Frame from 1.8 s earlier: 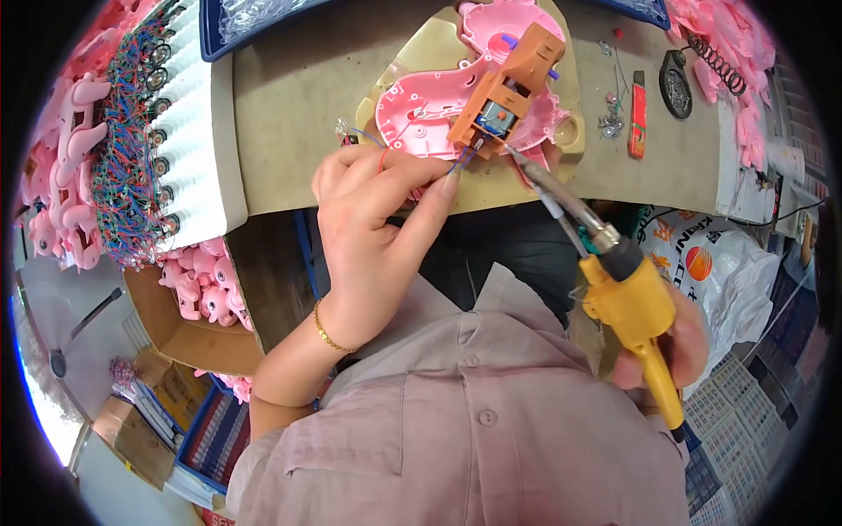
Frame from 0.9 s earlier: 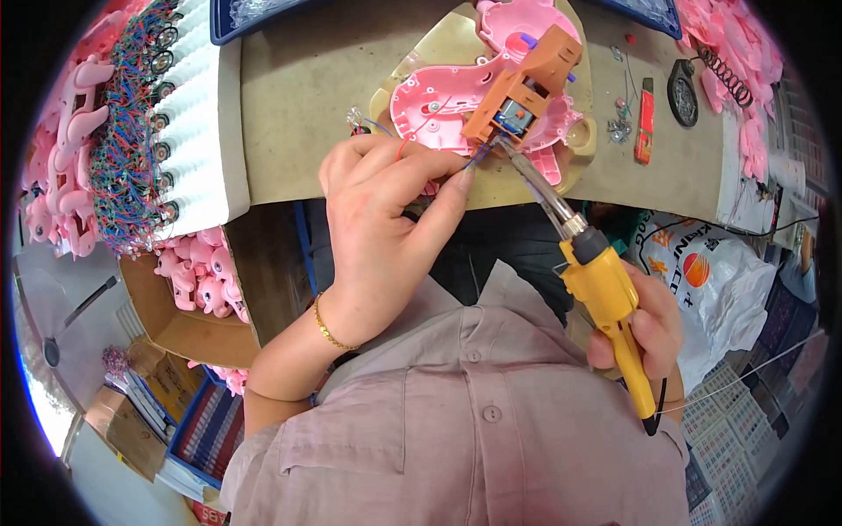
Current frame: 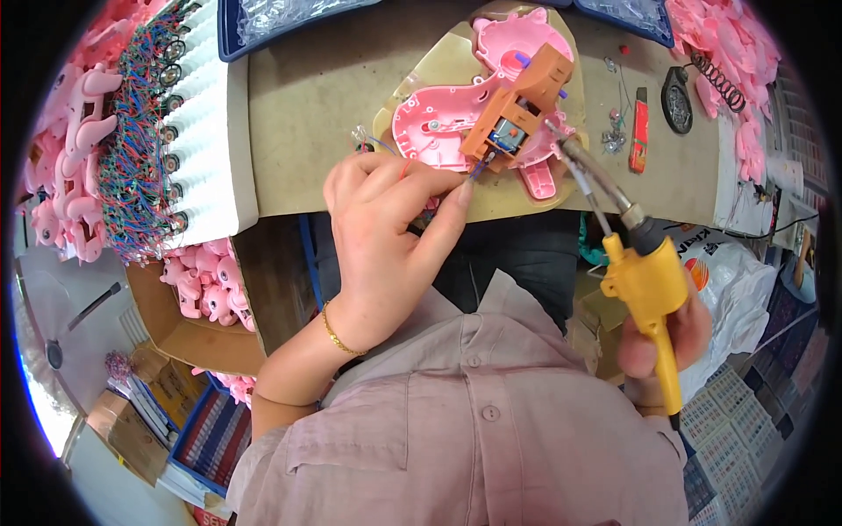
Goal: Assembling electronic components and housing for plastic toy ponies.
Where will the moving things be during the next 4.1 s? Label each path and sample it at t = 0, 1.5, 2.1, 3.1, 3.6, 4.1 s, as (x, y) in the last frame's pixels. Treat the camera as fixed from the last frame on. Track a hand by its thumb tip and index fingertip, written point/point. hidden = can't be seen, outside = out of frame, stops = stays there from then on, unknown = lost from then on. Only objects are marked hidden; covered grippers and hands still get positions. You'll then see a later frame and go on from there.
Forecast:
yellow soldering gun: (647, 279) (638, 276) (682, 235) (642, 284) (615, 281) (596, 296)
wire harness with small round speaker: (471, 176) (447, 194) (428, 185) (450, 187) (447, 189) (455, 187)
left hand: (455, 195)/(449, 190) (469, 181)/(467, 173) (403, 126)/(396, 89) (479, 177)/(472, 168) stops
right hand: (637, 373)/(675, 265) (651, 362)/(663, 258) (667, 324)/(724, 248) (626, 376)/(689, 298) (638, 331)/(627, 256) (613, 340)/(586, 278)

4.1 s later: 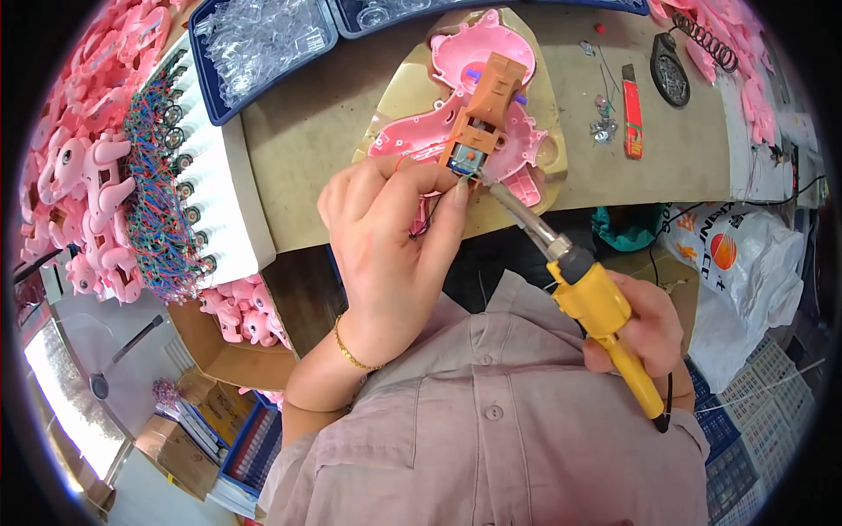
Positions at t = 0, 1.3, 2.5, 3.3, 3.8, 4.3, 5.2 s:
yellow soldering gun: (592, 297) (688, 231) (649, 248) (624, 246) (607, 260) (618, 252) (704, 183)
brown plastic motor gearbox: (484, 114) (489, 114) (442, 123) (440, 124) (439, 126) (437, 126) (433, 127)
left hand: (456, 197)/(445, 189) (383, 180)/(327, 105) (456, 179)/(449, 171) unknown
right hand: (613, 341)/(581, 280) (684, 291)/(718, 231) (641, 332)/(706, 249) (610, 327)/(665, 253) (624, 319)/(596, 240) (627, 313)/(663, 244) (693, 249)/(721, 200)

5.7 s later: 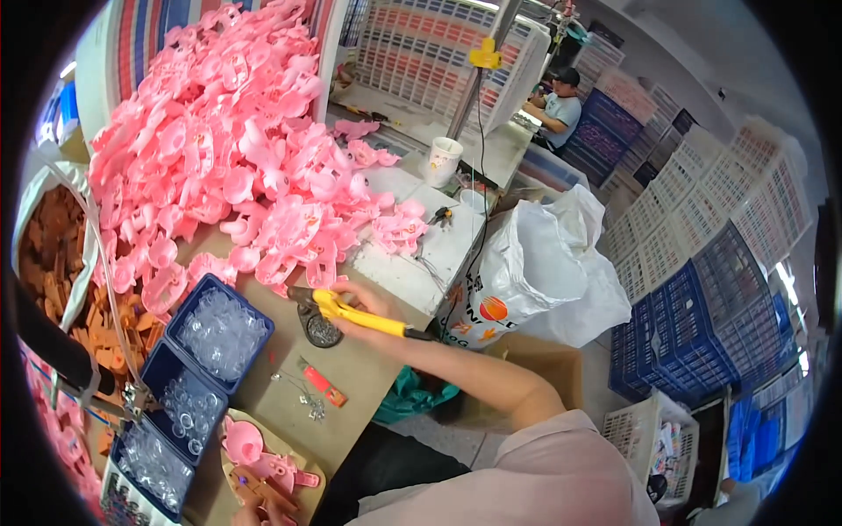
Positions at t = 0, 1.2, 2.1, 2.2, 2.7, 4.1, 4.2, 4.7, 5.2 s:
brown plastic motor gearbox: (257, 490) (231, 481) (275, 512) (273, 515) hidden (280, 510) stops
wire harness with small round speaker: hidden (213, 499) (221, 483) (222, 485) (222, 484) hidden hidden hidden hidden
left hand: (270, 504)/(263, 497) (224, 518)/(215, 506) (265, 518)/(257, 515) (267, 515)/(268, 521) (280, 522)/(258, 511) (228, 481)/(227, 490) (227, 486)/(223, 488) (224, 490)/(222, 484) (236, 470)/(228, 462)
right hand: (333, 326)/(334, 294) (243, 448)/(237, 443) (270, 501)/(255, 500) (269, 503)/(261, 501) (270, 498)/(263, 495) (258, 475)/(256, 467) (256, 476)/(256, 467) (268, 482)/(271, 472) (228, 463)/(213, 446)

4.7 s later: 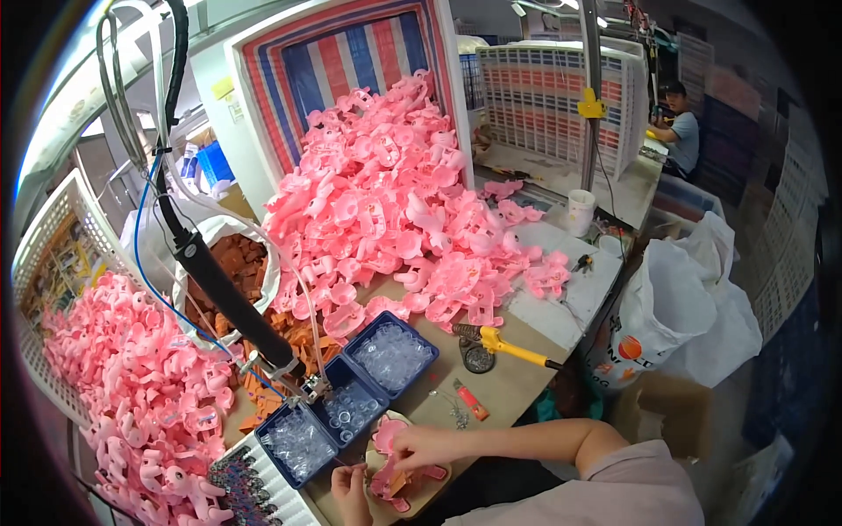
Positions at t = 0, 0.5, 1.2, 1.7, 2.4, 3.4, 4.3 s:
wire harness with small round speaker: hidden hidden (374, 467) (399, 472) (391, 464) (395, 465) (366, 469)
left hand: (358, 471)/(359, 467) (377, 457)/(372, 451) (367, 462)/(370, 461) (390, 469)/(378, 465) (383, 464)/(377, 459) (385, 462)/(378, 457) (387, 503)/(375, 494)
right hand: (401, 470)/(406, 465) (373, 449)/(364, 436) (382, 445)/(374, 436) (425, 475)/(417, 474) (408, 469)/(404, 465) (409, 465)/(405, 462) (428, 473)/(390, 464)

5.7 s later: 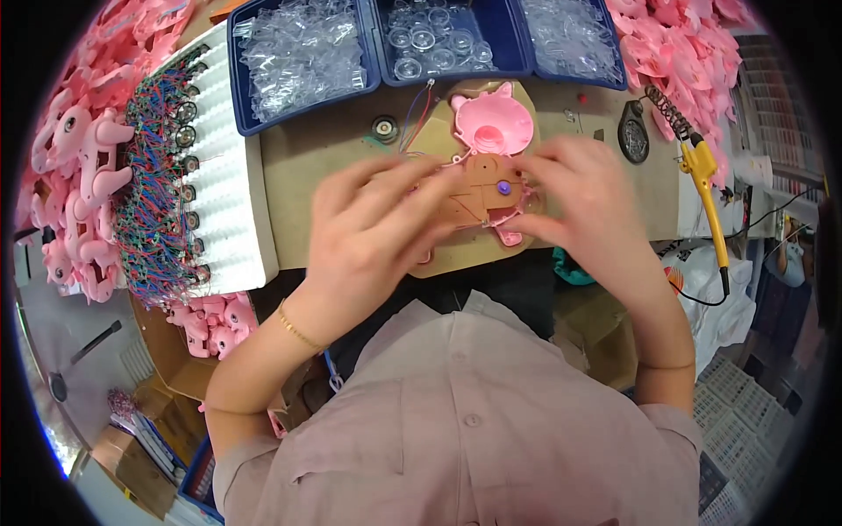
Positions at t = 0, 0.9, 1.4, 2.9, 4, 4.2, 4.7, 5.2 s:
wire harness with small round speaker: (393, 134) (393, 134) (391, 130) (480, 135) (483, 148) (481, 143) (474, 163) (479, 161)
left hand: (426, 222)/(437, 178) (370, 174)/(369, 155) (403, 174)/(393, 160) (434, 165)/(422, 162) (447, 180)/(443, 167) (443, 176)/(439, 166) (448, 224)/(458, 201) (464, 225)/(479, 200)
right hand: (520, 219)/(515, 159) (455, 139)/(449, 111) (443, 161)/(445, 140) (483, 142)/(478, 122) (499, 147)/(496, 135) (501, 150)/(502, 137) (522, 221)/(525, 198) (558, 216)/(548, 215)

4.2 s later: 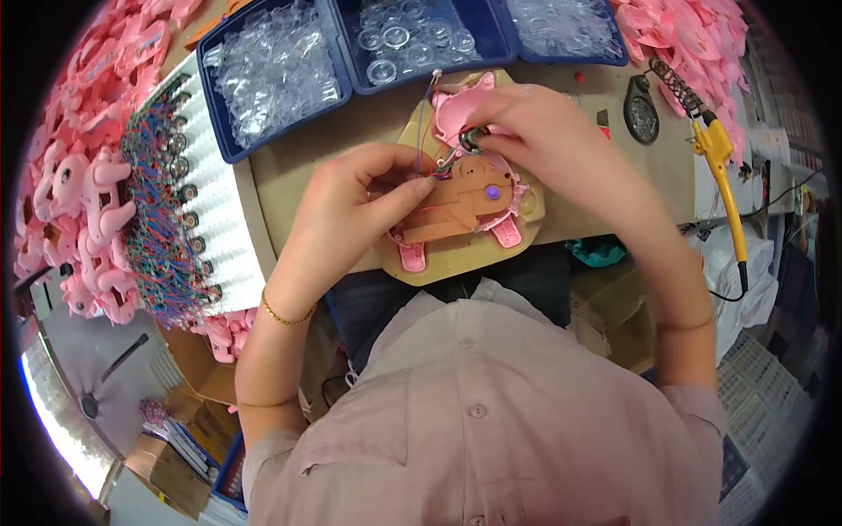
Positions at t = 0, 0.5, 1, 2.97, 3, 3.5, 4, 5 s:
brown plastic motor gearbox: (455, 200) (467, 193) (475, 189) (465, 193) (466, 192) (472, 196) (479, 192) (477, 191)
wire harness with small round speaker: (468, 141) (462, 164) (467, 162) (471, 152) (472, 150) (478, 139) stops
left hand: (428, 183)/(425, 171) (440, 230)/(446, 208) (457, 230)/(467, 206) (459, 258)/(488, 223) (459, 259)/(489, 223) (451, 265)/(483, 225) (469, 215)/(471, 194) (461, 229)/(470, 196)
right hand: (491, 146)/(492, 131) (519, 220)/(520, 198) (557, 214)/(547, 213) (525, 195)/(528, 183) (524, 199)/(528, 185) (503, 143)/(491, 122) (503, 150)/(493, 130) (493, 155)/(491, 141)

